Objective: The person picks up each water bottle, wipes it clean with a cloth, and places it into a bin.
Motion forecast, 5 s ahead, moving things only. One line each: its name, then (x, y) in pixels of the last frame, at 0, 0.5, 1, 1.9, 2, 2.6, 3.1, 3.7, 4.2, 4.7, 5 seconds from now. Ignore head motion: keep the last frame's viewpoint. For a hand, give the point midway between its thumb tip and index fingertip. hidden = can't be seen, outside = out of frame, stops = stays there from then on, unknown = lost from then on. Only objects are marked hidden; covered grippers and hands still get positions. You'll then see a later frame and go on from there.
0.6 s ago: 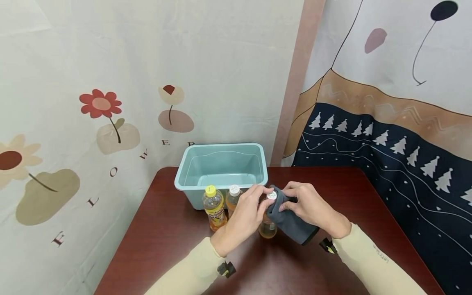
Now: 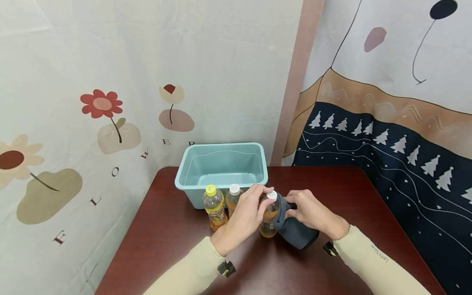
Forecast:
dark gray cloth: (294, 228) (293, 239) (293, 242) (294, 218) (293, 218) (297, 218) (306, 213) (298, 217) (292, 221) (294, 224) (294, 231)
right hand: (275, 211) (273, 224) (273, 226) (273, 201) (272, 201) (279, 200) (289, 195) (280, 200) (274, 204) (276, 208) (276, 215)

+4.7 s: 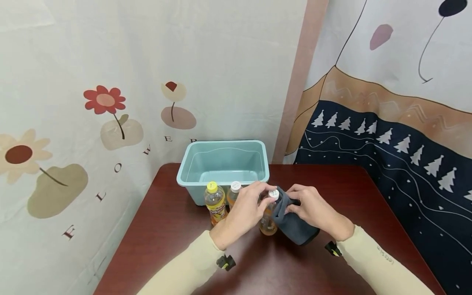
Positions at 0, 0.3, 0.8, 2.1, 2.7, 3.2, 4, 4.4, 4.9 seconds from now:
dark gray cloth: (295, 223) (294, 230) (290, 240) (291, 219) (289, 221) (293, 229) (292, 241) (292, 236) (293, 221)
right hand: (277, 207) (276, 213) (272, 224) (272, 202) (270, 205) (275, 214) (271, 226) (272, 220) (273, 204)

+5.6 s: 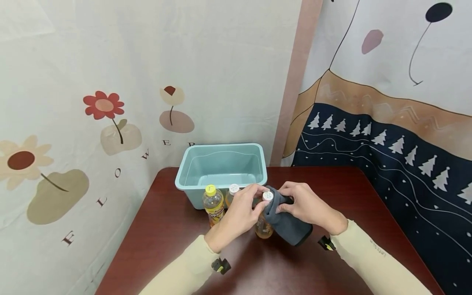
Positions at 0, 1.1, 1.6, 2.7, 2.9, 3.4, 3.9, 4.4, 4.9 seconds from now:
white-capped bottle with orange label: (264, 220) (265, 217) (265, 217) (263, 220) (263, 219) (266, 217) (272, 204) (252, 165) (220, 141)
dark gray cloth: (288, 222) (289, 242) (289, 242) (287, 219) (287, 219) (291, 218) (305, 211) (308, 214) (307, 216)
left hand: (263, 198) (262, 197) (262, 197) (262, 197) (262, 197) (263, 198) (260, 187) (232, 145) (196, 117)
right hand: (269, 206) (270, 227) (269, 225) (268, 202) (268, 200) (276, 201) (293, 196) (296, 201) (294, 203)

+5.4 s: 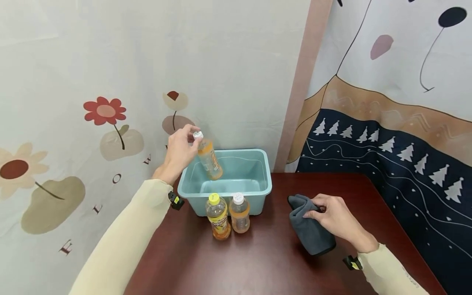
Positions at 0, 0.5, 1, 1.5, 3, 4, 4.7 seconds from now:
white-capped bottle with orange label: (209, 157) (205, 168) stops
white-capped bottle with orange label: (240, 215) (240, 215) (240, 215) (240, 215) (242, 219) (258, 232) (261, 234)
dark gray cloth: (310, 227) (309, 229) (307, 230) (307, 231) (303, 230) (279, 231) (277, 235)
left hand: (193, 134) (194, 144) (193, 149) (190, 144) (239, 203) (258, 211) (259, 213)
right hand: (298, 213) (295, 215) (293, 215) (293, 217) (291, 217) (266, 212) (260, 220)

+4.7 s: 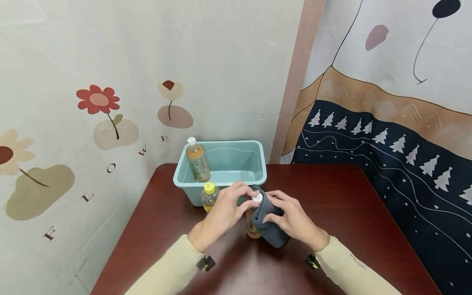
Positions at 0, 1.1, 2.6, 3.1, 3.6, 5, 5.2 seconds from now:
dark gray cloth: (270, 223) (278, 240) (279, 227) (278, 241) (277, 241) (277, 222) (277, 222)
right hand: (255, 209) (259, 225) (258, 209) (258, 224) (258, 223) (257, 205) (257, 205)

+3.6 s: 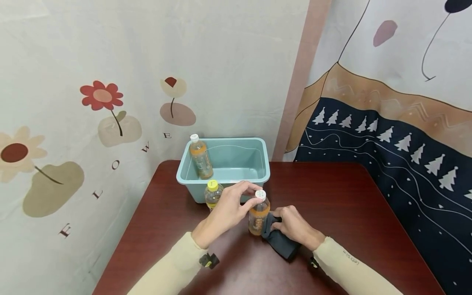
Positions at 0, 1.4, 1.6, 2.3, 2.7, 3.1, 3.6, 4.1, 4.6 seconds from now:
dark gray cloth: (280, 239) (281, 221) (281, 221) (283, 228) (281, 236) (280, 240) (280, 235) (282, 223) (281, 221)
right hand: (261, 221) (260, 203) (260, 204) (263, 210) (263, 223) (263, 227) (261, 216) (261, 203) (260, 202)

